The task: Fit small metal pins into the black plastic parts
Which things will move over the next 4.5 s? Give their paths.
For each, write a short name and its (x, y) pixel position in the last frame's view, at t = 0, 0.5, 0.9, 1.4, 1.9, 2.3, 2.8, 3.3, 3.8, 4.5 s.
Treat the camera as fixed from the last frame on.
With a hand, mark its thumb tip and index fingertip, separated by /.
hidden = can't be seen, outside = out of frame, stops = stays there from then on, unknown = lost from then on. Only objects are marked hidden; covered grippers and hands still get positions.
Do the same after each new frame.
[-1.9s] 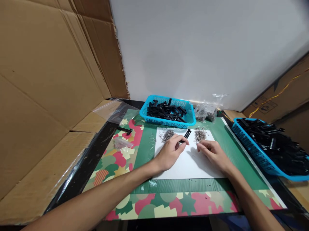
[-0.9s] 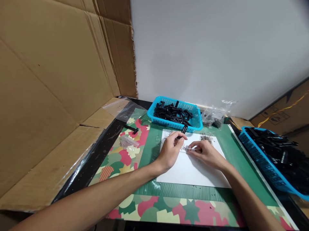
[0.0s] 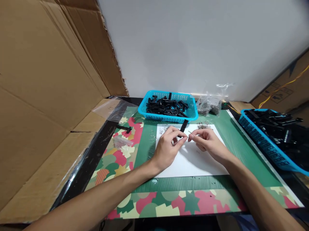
black plastic part: (183, 127) (183, 127) (183, 127) (185, 129) (187, 130) (188, 130) (188, 131) (190, 136) (189, 139) (189, 148)
thin metal rod: (193, 134) (194, 135) (193, 137) (193, 139) (194, 142) (193, 142) (193, 141) (194, 138) hidden hidden
left hand: (187, 138)/(187, 139) (189, 138)/(188, 137) (187, 137)/(187, 138) (190, 137)/(181, 126) (190, 139)/(187, 129) (190, 139)/(188, 130) (191, 140)/(188, 132) (187, 134)/(191, 140) (188, 142)/(185, 137) (188, 151)/(190, 147)
right hand: (189, 136)/(190, 143) (188, 138)/(189, 143) (189, 137)/(189, 139) (192, 140)/(189, 140) (194, 138)/(190, 140) (194, 138)/(190, 141) (193, 138)/(188, 141) (193, 138)/(189, 138) (195, 134)/(192, 133) (191, 134)/(197, 149)

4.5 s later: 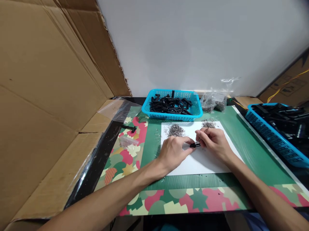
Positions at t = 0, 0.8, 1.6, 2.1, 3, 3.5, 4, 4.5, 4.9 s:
black plastic part: (194, 145) (195, 145) (194, 146) (198, 141) (245, 161) (305, 100) hidden hidden hidden
left hand: (193, 148)/(196, 144) (193, 148)/(195, 145) (193, 148)/(195, 148) (194, 144)/(194, 141) (225, 159)/(235, 162) outside/(308, 98) (265, 83)/(258, 91) (181, 94)/(182, 93) (182, 97)/(182, 95)
right hand: (196, 131)/(202, 146) (194, 133)/(197, 143) (194, 135)/(199, 147) (205, 124)/(205, 141) (209, 113)/(202, 130) (201, 110)/(200, 126) (212, 107)/(204, 124) (210, 109)/(203, 126) (213, 114)/(209, 126)

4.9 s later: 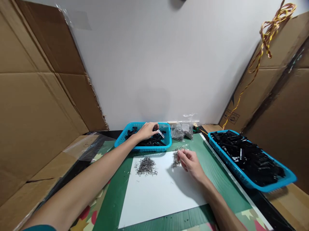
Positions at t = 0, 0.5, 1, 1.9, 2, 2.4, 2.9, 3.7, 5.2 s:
black plastic part: (157, 130) (154, 131) (158, 170) (161, 170) (161, 170) (163, 172) (161, 172) (167, 184) (167, 183)
thin metal rod: hidden hidden hidden (176, 179) (176, 180) (171, 178) (170, 177) hidden hidden
left hand: (159, 132)/(159, 130) (155, 133)/(154, 130) (160, 174)/(159, 172) (160, 178)/(165, 177) (160, 179)/(166, 179) (166, 187)/(168, 183) (163, 182)/(164, 186) (168, 193)/(172, 182) (167, 191)/(172, 185)
right hand: (177, 150)/(178, 161) (175, 187)/(175, 187) (176, 182)/(174, 184) (174, 183)/(175, 186) (173, 184)/(176, 187) (165, 179)/(170, 180) (163, 180)/(166, 183) (172, 176)/(179, 179) (180, 155)/(177, 166)

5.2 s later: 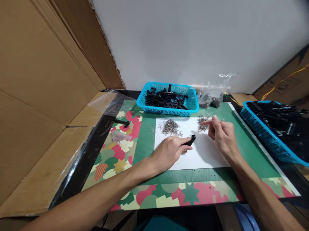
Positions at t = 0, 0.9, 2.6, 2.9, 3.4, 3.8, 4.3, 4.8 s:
black plastic part: (190, 141) (192, 142) (173, 113) (173, 115) (173, 118) (175, 119) (174, 119) (177, 120)
left hand: (190, 147)/(194, 143) (192, 148)/(195, 146) (174, 123)/(173, 124) (174, 124)/(173, 124) (176, 126)/(176, 126) (176, 127)/(178, 126) (179, 127)/(181, 126) (181, 128)/(178, 130)
right hand: (211, 116)/(201, 127) (201, 116)/(200, 136) (185, 125)/(187, 132) (184, 132)/(182, 133) (185, 129)/(184, 133) (184, 129)/(184, 131) (184, 125)/(184, 129) (182, 127)/(180, 131)

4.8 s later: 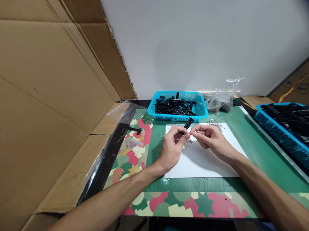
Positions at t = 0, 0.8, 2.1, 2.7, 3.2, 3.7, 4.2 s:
black plastic part: (187, 126) (187, 120) (194, 128) (193, 130) (192, 129) (190, 126) (186, 122)
left hand: (192, 134)/(188, 136) (187, 128)/(191, 125) (190, 138)/(196, 125) (190, 139)/(195, 127) (189, 135)/(193, 127) (188, 132)/(190, 125) (184, 128)/(184, 122)
right hand: (193, 133)/(191, 136) (202, 133)/(200, 134) (198, 138)/(193, 140) (197, 139)/(191, 140) (198, 137)/(190, 136) (198, 137)/(192, 137) (189, 153)/(191, 156)

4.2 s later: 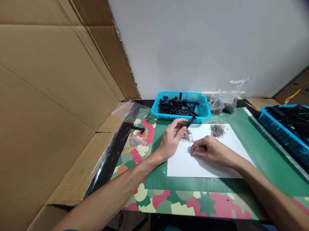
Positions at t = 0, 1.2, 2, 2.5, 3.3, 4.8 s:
black plastic part: (189, 123) (195, 125) (195, 126) (196, 127) (198, 129) (198, 131)
thin metal rod: hidden (201, 132) (200, 137) (202, 140) stops
left hand: (188, 128)/(188, 122) (197, 135)/(192, 134) (195, 135)/(192, 135) (194, 133)/(192, 122) (195, 135)/(197, 126) (194, 135)/(199, 129)
right hand: (192, 153)/(193, 156) (196, 132)/(194, 135) (197, 136)/(195, 138) (201, 137)/(198, 141) (202, 138)/(198, 141) (199, 139)/(197, 142)

